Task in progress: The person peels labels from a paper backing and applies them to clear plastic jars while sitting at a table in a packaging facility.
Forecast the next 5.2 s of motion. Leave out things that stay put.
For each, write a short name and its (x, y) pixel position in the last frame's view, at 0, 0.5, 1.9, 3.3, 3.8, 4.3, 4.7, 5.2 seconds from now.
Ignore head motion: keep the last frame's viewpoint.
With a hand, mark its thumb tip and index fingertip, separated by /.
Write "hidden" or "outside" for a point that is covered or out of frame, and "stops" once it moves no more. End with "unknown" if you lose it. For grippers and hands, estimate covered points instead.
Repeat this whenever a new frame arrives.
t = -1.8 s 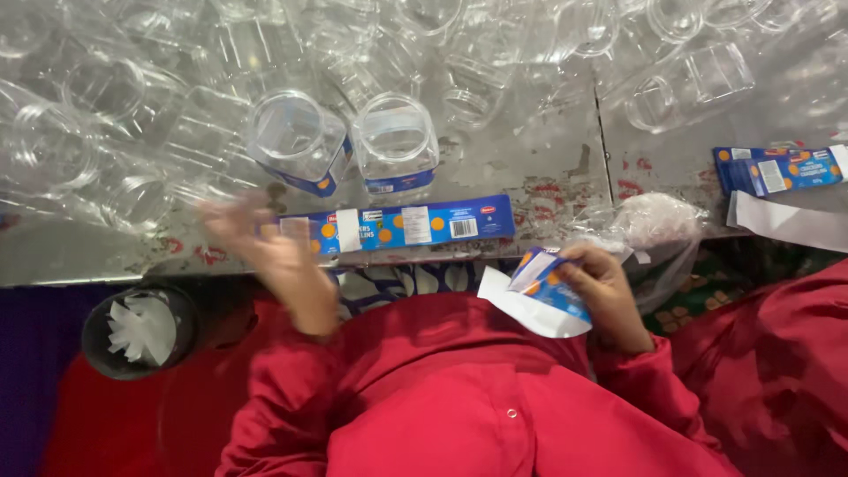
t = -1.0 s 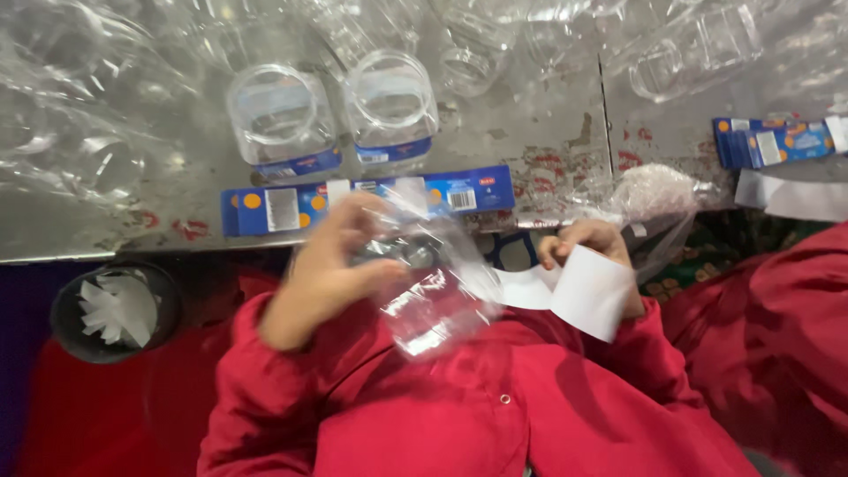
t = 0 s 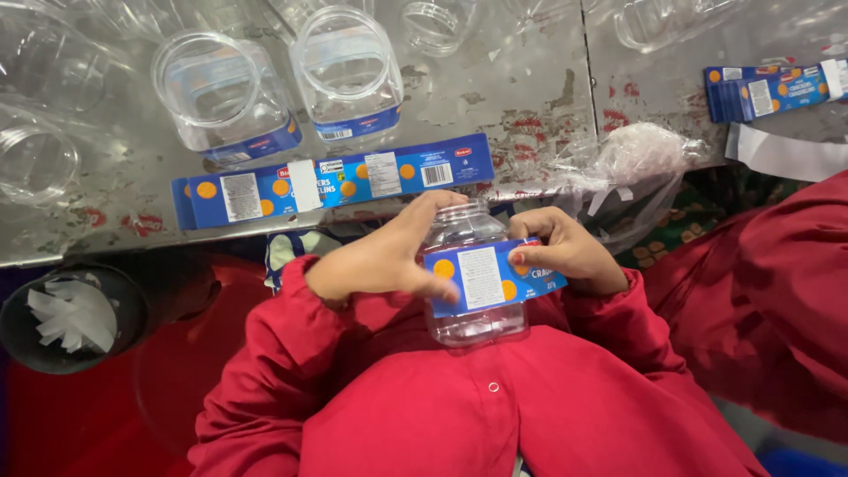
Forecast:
clear plastic jar: (473, 276) (492, 246) (489, 215) (314, 182) (307, 191) (278, 202) (141, 458) hidden
clear jar with blue label: (228, 99) (228, 99) (228, 99) (228, 99) (176, 97) (154, 105) (45, 403) hidden
clear jar with blue label: (347, 77) (347, 77) (347, 77) (347, 77) (346, 58) (327, 86) (215, 346) hidden
blue cracker label: (488, 276) (492, 216) (501, 209) (332, 200) (330, 187) (297, 213) (183, 439) hidden
left hand: (456, 292)/(462, 201) (436, 231)/(432, 220) (455, 228)/(446, 213) (277, 143)/(299, 72) (284, 137)/(295, 110) (242, 143)/(272, 126) (117, 452)/(133, 398) (189, 338)/(169, 288)
right hand: (512, 259)/(530, 260) (525, 259)/(508, 195) (502, 244)/(511, 234) (458, 242)/(450, 213) (466, 181)/(463, 152) (466, 176)/(461, 154) (473, 175)/(462, 161) (507, 150)/(502, 148)

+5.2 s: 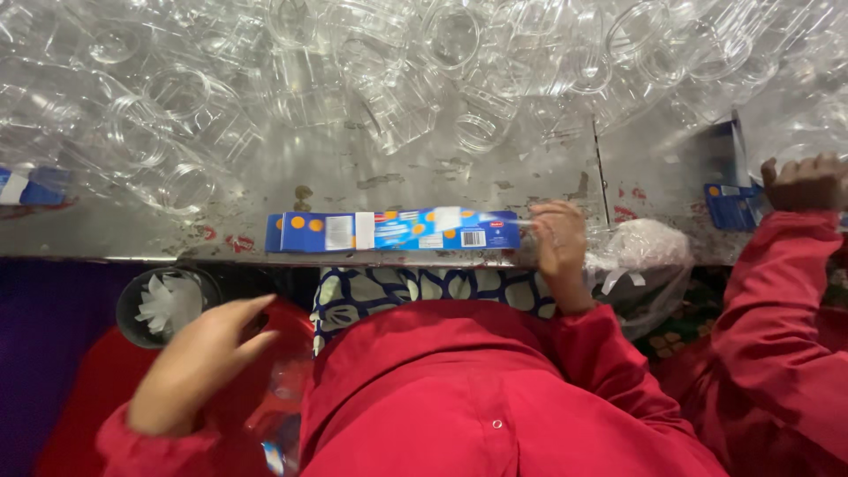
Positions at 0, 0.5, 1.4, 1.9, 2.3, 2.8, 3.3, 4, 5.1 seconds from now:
blue cracker label: (444, 229) (513, 256) (540, 256) (548, 257) (374, 254) (481, 259) (489, 279) (472, 279) (548, 311)
white backing paper strip: hidden hidden hidden (488, 304) (385, 232) (494, 323) hidden hidden hidden
left hand: (271, 335)/(266, 295) (496, 306)/(518, 266) (489, 304)/(492, 296) (465, 290)/(473, 282) (351, 222)/(334, 187) (484, 311)/(482, 304) (483, 316)/(485, 308) (469, 308)/(473, 295) (434, 169)/(436, 153)
right hand: (535, 227)/(531, 225) (546, 284)/(569, 283) (493, 301)/(502, 297) (559, 266)/(541, 257) (480, 329)/(485, 319) (494, 328)/(502, 328) (498, 315)/(500, 304) (645, 307)/(664, 296) (562, 291)/(554, 292)

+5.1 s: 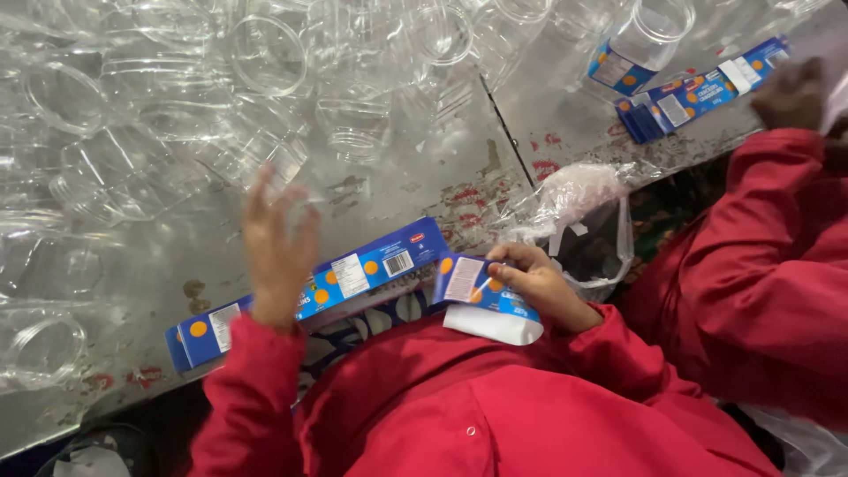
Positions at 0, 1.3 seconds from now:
blue cracker label: (488, 298) (485, 339)
clear plastic jar: (256, 142) (436, 355)
left hand: (312, 209)/(304, 194) (416, 338)/(402, 289)
right hand: (492, 273)/(486, 275) (471, 309)/(477, 310)

